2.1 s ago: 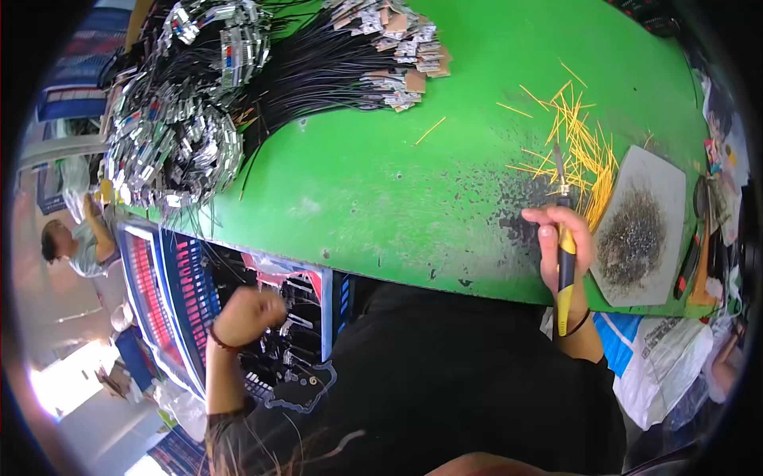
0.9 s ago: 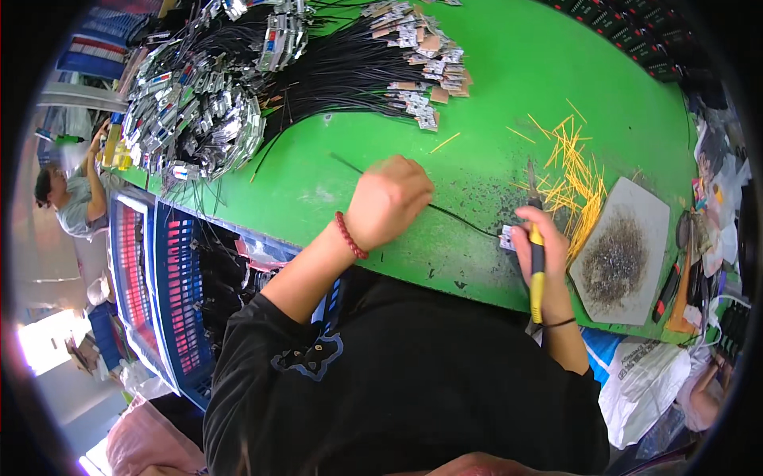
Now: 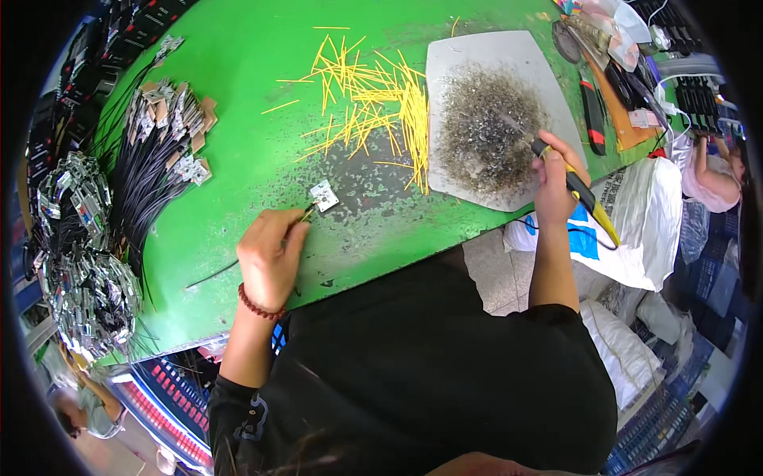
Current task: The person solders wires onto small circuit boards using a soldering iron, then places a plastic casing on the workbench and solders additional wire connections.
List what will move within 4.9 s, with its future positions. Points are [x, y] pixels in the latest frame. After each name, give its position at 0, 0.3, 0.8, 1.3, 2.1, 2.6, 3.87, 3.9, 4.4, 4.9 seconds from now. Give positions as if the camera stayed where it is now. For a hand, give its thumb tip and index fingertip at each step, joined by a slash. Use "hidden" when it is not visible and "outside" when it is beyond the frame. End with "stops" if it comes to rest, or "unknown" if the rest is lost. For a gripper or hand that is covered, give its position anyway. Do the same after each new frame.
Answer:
yellow and black soldering iron: [565, 175] [571, 160] [577, 161] [445, 203] [425, 216] [484, 197] [514, 134] [518, 138] [520, 155] [493, 175]
short yellow wire: [305, 215] [319, 200] [316, 208] hidden hidden hidden hidden hidden [312, 221] [312, 221]
short yellow wire: [280, 107] [280, 107] [280, 107] [280, 107] [280, 107] [280, 107] [280, 107] [280, 107] [300, 103] [322, 209]
left hand: [300, 225]/[298, 217] [310, 210]/[311, 199] [310, 213]/[306, 211] [321, 202]/[318, 205] [325, 203]/[318, 209] [321, 201]/[317, 205] [260, 230]/[253, 234] [257, 222]/[249, 224] [295, 102]/[288, 99] [320, 214]/[316, 213]
right hand: [552, 149]/[544, 131] [555, 136]/[555, 130] [559, 136]/[561, 129] [424, 204]/[424, 186] [399, 214]/[400, 197] [465, 193]/[468, 175] [498, 128]/[493, 110] [496, 129]/[493, 111] [506, 145]/[507, 128] [472, 174]/[477, 150]

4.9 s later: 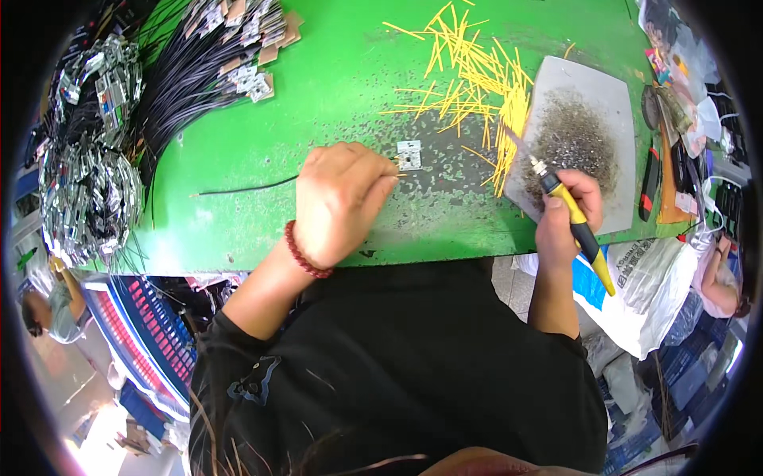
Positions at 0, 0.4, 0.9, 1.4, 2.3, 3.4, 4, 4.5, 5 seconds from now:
yellow and black soldering iron: [568, 205] [510, 221] [498, 221] [502, 214] [458, 185] [672, 276] [507, 149] [464, 158] [400, 176]
short yellow wire: [401, 175] [407, 171] hidden hidden [359, 197] stops
bunch of silver parts with black wires: hidden hidden hidden hidden hidden [336, 83] [414, 72] [220, 126] [240, 135]
left hand: [387, 179]/[386, 176] [393, 170]/[392, 169] [394, 168]/[392, 168] [396, 170]/[393, 169] [249, 149]/[239, 146] [351, 183]/[394, 83] [429, 46]/[468, 42] [209, 110]/[212, 115] [257, 133]/[258, 99]
right hand: [550, 196]/[561, 175] [493, 219]/[499, 197] [477, 216]/[487, 198] [478, 213]/[495, 187] [430, 177]/[425, 160] [634, 224]/[672, 199] [462, 152]/[439, 129] [450, 160]/[429, 141] [377, 176]/[369, 150]

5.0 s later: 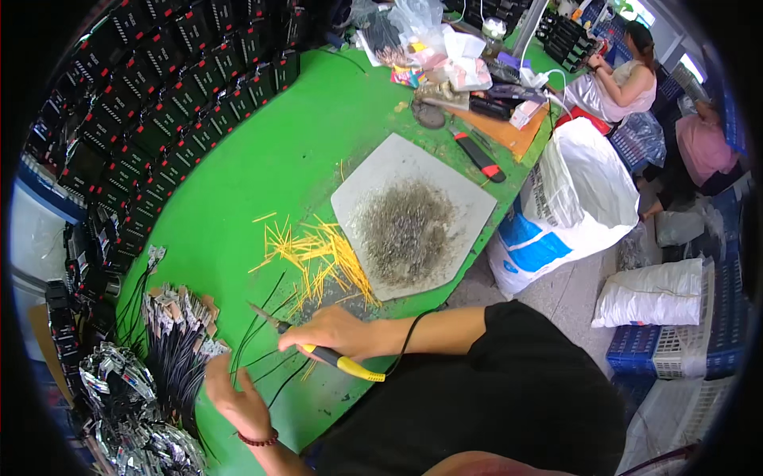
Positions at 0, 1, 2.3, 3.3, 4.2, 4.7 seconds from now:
yellow and black soldering iron: [312, 346] [345, 304] [340, 320] [460, 210] [449, 234] [383, 313]
bunch of silver parts with black wires: [231, 378] [218, 398] stops
left hand: [238, 372]/[224, 355] [302, 350]/[301, 347] [321, 349]/[315, 348] [314, 347]/[311, 345] [317, 345]/[312, 344] [318, 340]/[314, 341]
right hand: [304, 355]/[286, 347] [329, 325]/[315, 303] [324, 340]/[311, 323] [436, 205]/[438, 200] [433, 235]/[431, 227] [372, 323]/[372, 305]

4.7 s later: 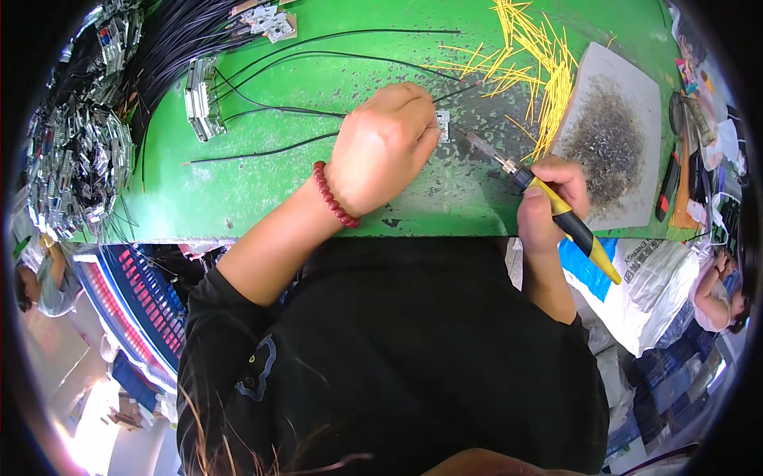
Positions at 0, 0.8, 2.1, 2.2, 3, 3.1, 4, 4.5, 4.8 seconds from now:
yellow and black soldering iron: [546, 195] [544, 198] [553, 199] [555, 200] [538, 193] [536, 191] [573, 162] [530, 148] [544, 164]
right hand: [528, 190]/[538, 171] [526, 193]/[538, 177] [534, 187]/[548, 171] [536, 187]/[552, 171] [515, 183]/[527, 168] [512, 184]/[524, 169] [539, 137]/[544, 117] [474, 128]/[495, 106] [481, 149]/[517, 124]

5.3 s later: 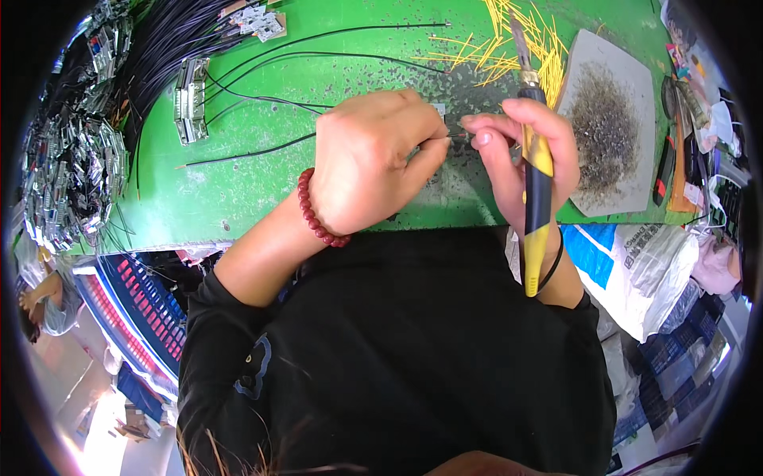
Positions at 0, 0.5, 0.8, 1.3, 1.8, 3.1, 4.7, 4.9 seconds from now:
yellow and black soldering iron: [535, 145] [538, 131] [558, 171] [539, 181] [534, 180] [537, 185] [532, 181] [531, 180]
left hand: [432, 135]/[432, 136] [431, 128]/[428, 124] [423, 115]/[417, 115] [423, 114]/[415, 115] [425, 114]/[415, 117] [424, 112]/[417, 114] [427, 106]/[412, 106] [425, 107]/[412, 105]
right hand: [479, 131]/[507, 97] [482, 124]/[504, 89] [575, 184]/[547, 124] [520, 173]/[530, 156] [511, 176]/[523, 157] [517, 176]/[530, 160] [510, 170]/[524, 156] [508, 172]/[521, 155]

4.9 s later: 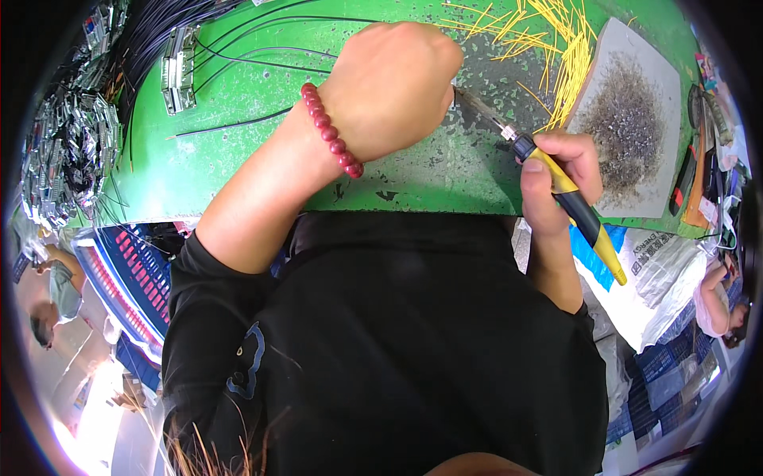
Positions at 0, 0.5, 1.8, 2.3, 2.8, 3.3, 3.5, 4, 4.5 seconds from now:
left hand: [435, 77]/[420, 74] [435, 77]/[420, 74] [439, 76]/[423, 78] [418, 111]/[435, 100] stops

